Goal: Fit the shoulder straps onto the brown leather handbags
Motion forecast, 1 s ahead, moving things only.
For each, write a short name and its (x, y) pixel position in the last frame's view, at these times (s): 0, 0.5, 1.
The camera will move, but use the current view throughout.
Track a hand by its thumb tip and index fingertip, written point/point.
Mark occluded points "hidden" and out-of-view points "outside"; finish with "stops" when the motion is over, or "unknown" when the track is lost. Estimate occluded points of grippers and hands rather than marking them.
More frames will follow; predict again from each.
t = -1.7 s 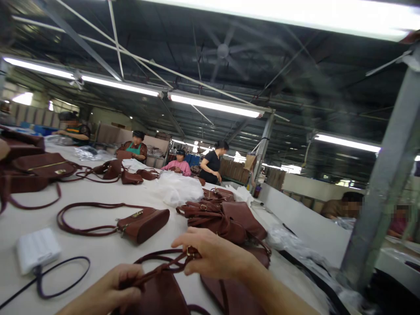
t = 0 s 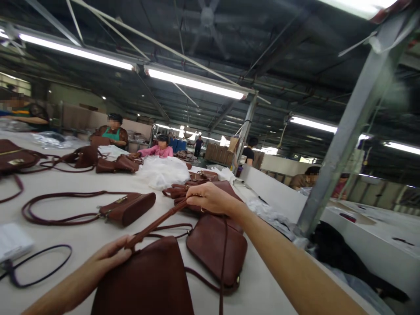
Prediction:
brown leather handbag with shoulder strap: (146, 278) (138, 269) (149, 272)
left hand: (133, 255)/(139, 252) (129, 242)/(137, 237) (132, 271)/(141, 249)
right hand: (188, 204)/(187, 208) (199, 196)/(198, 201) (214, 196)/(211, 200)

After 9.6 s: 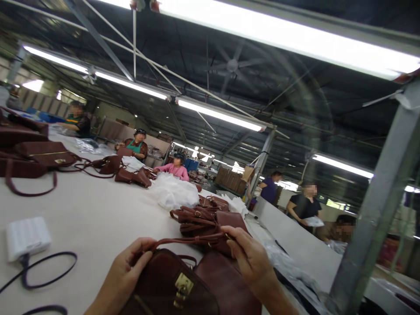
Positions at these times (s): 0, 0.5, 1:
brown leather handbag with shoulder strap: (172, 287) (182, 282) (179, 283)
left hand: (159, 252)/(159, 248) (177, 260)/(177, 261) (166, 269)/(180, 254)
right hand: (230, 238)/(220, 229) (237, 198)/(229, 194) (238, 202)/(231, 199)

